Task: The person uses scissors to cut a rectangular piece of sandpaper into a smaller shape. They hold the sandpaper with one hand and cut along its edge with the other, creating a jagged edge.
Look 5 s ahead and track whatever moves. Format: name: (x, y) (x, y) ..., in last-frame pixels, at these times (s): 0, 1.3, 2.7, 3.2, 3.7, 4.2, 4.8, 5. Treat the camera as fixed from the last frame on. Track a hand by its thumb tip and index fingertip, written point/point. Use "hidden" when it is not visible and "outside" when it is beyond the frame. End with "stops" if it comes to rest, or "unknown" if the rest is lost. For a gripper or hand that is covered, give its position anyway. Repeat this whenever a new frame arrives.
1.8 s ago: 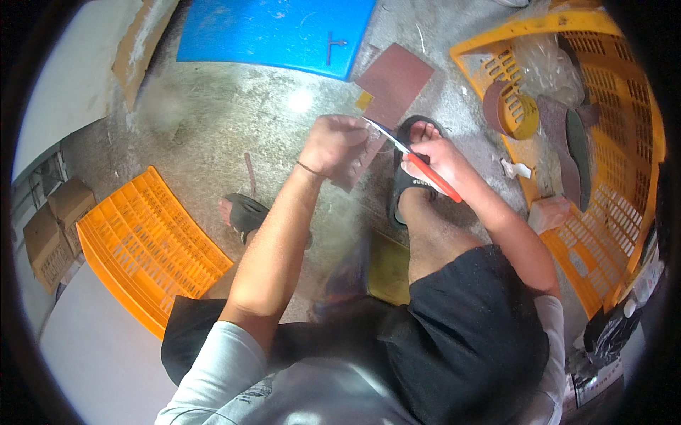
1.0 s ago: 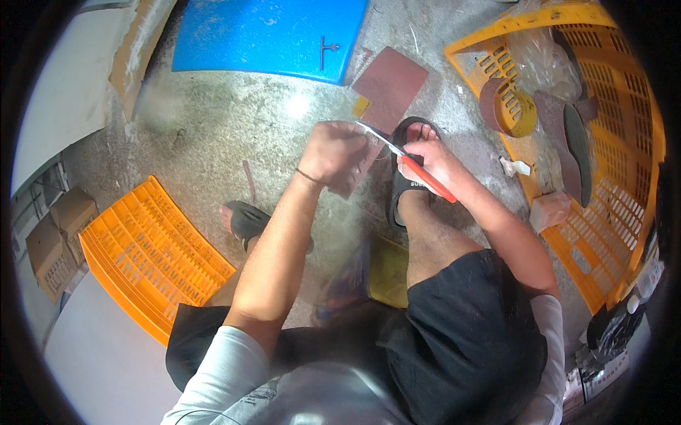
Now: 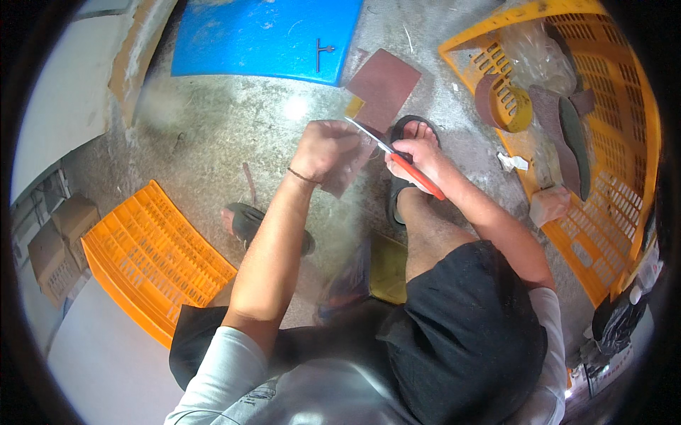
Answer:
scissors with red and blue handles: (393, 155) (391, 155) (385, 155) (385, 157) (383, 163) (411, 142) outside outside
rectangular sandpaper piece with yellow backing: (349, 166) (345, 165) (345, 169) (345, 172) (338, 176) (272, 159) (172, 402) outside
reddish-brown sandpaper offcut: (376, 115) (378, 116) (376, 122) (377, 124) (369, 134) (357, 137) stops
left hand: (354, 139)/(357, 138) (354, 137)/(356, 136) (355, 143)/(358, 140) (353, 149)/(355, 146) (346, 153)/(350, 148) (270, 156)/(271, 151) (139, 392)/(127, 379) (158, 404)/(157, 390)
right hand: (391, 164)/(394, 159) (380, 170)/(393, 165) (379, 169)/(390, 171) (379, 170)/(393, 174) (375, 176)/(389, 176) (404, 166)/(407, 131) outside outside

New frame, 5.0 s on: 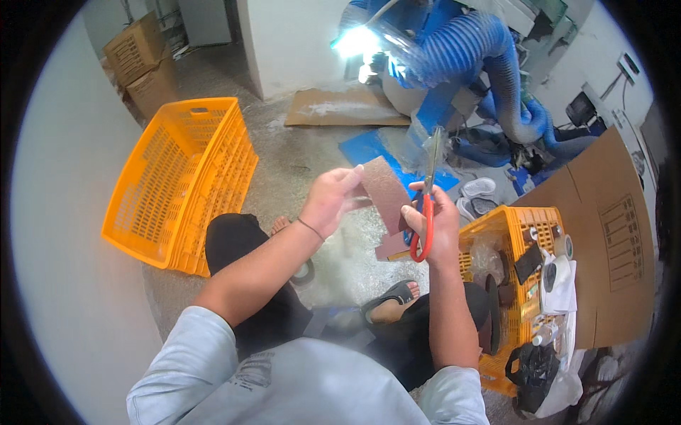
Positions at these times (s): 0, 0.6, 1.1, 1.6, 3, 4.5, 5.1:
scissors with red and blue handles: (428, 198) (410, 196) (412, 185) (428, 177) (434, 188) (409, 200) (430, 195)
rectangular sandpaper piece with yellow backing: (385, 194) (392, 186) (392, 171) (403, 179) (391, 204) (367, 222) (376, 207)
left hand: (363, 172)/(364, 175) (381, 176)/(371, 179) (374, 157)/(372, 164) (392, 174)/(386, 184) (388, 198)/(389, 202) (376, 211)/(377, 209) (377, 237)/(385, 232)
right hand: (404, 208)/(411, 187) (400, 202)/(406, 182) (398, 189)/(408, 171) (410, 177)/(422, 166) (417, 193)/(426, 180) (392, 208)/(396, 194) (416, 200)/(417, 188)

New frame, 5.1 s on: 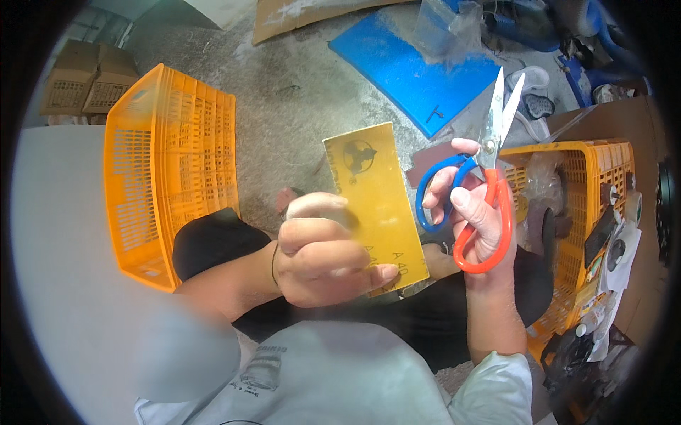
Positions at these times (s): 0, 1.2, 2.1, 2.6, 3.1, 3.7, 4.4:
scissors with red and blue handles: (485, 170) (424, 207) (409, 218) (406, 217) (403, 220) (401, 223) (400, 228)
rectangular sandpaper piece with yellow backing: (376, 208) (346, 192) (347, 191) (344, 191) (344, 193) (347, 202) (351, 207)
left hand: (382, 270)/(391, 279) (348, 165)/(351, 153) (346, 178)/(349, 164) (345, 174)/(350, 165) (352, 178)/(351, 173) (350, 183)/(352, 177) (357, 191)/(355, 183)
right hand: (457, 190)/(457, 144) (398, 228)/(399, 188) (382, 244)/(402, 203) (381, 240)/(402, 201) (383, 241)/(404, 205) (382, 243)/(399, 212) (388, 243)/(401, 218)

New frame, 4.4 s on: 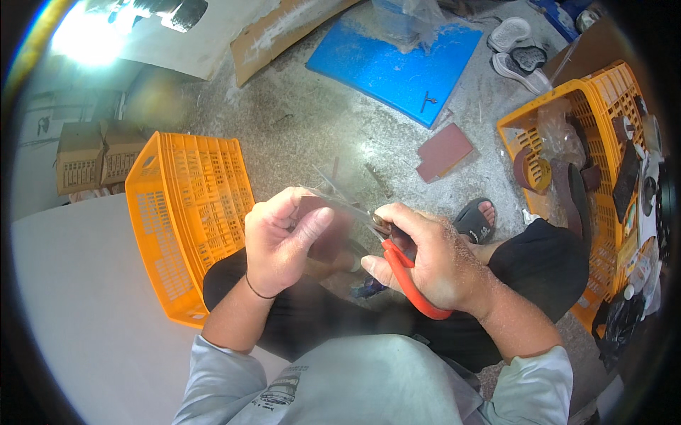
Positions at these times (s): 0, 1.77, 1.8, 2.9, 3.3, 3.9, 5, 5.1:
scissors with red and blue handles: (385, 237) (380, 240) (380, 240) (378, 243) (383, 242) (378, 243) (412, 206) (418, 205)
rectangular sandpaper piece with yellow backing: (328, 228) (319, 233) (319, 233) (309, 232) (312, 230) (313, 233) (324, 243) (330, 248)
left hand: (330, 212)/(326, 205) (321, 219)/(319, 210) (321, 218)/(319, 210) (307, 207)/(315, 201) (312, 209)/(316, 203) (311, 210)/(315, 200) (338, 224)/(340, 223) (348, 232)/(352, 226)
right hand: (376, 255)/(384, 227) (362, 282)/(367, 224) (363, 279)/(369, 223) (356, 287)/(369, 221) (363, 271)/(374, 225) (354, 286)/(368, 222) (394, 246)/(378, 200) (390, 248)/(383, 197)

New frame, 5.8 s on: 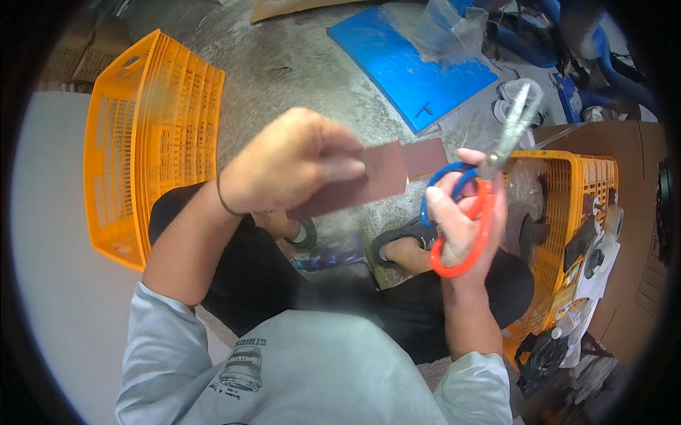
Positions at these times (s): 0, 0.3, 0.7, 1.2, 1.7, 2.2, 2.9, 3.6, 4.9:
scissors with red and blue handles: (483, 178) (401, 220) (395, 218) (395, 216) (393, 218) (401, 216) stops
rectangular sandpaper piece with yellow backing: (350, 182) (298, 128) (311, 157) (315, 160) (322, 157) (327, 164) (328, 167) (331, 174) (328, 176)
left hand: (353, 169)/(351, 163) (312, 110)/(313, 108) (321, 137)/(325, 130) (326, 138)/(329, 130) (331, 143)/(327, 139) (338, 147)/(327, 145) (339, 148)/(341, 142) (344, 155)/(346, 149) (341, 155)/(344, 150)
right hand: (428, 195)/(454, 157) (373, 258)/(384, 202) (369, 255)/(374, 212) (372, 244)/(377, 211) (359, 248)/(379, 205) (372, 252)/(379, 212) (380, 236)/(384, 213) (378, 240)/(381, 219) (381, 238)/(381, 220)

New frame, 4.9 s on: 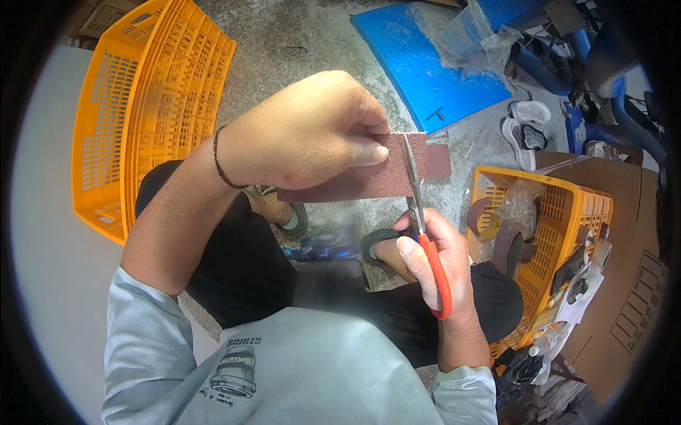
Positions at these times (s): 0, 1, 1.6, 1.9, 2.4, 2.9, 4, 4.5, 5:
scissors with red and blue handles: (420, 228) (434, 223) (425, 234) (422, 232) (423, 232) (423, 230) (439, 222) stops
rectangular sandpaper piece with yellow backing: (355, 172) (396, 161) (363, 177) (357, 187) (357, 188) (357, 186) (399, 179) stops
left hand: (377, 153)/(376, 147) (387, 155)/(395, 130) (378, 163)/(379, 150) (375, 169)/(379, 156) (377, 169)/(383, 155) (376, 168)/(382, 156) (391, 174)/(392, 147) stops
right hand: (396, 244)/(398, 225) (395, 246)/(434, 199) (405, 264)/(398, 222) (394, 266)/(396, 222) (395, 253)/(399, 226) (395, 250)/(399, 227) (399, 245)/(440, 201) (398, 242)/(437, 200) (398, 249)/(436, 202)

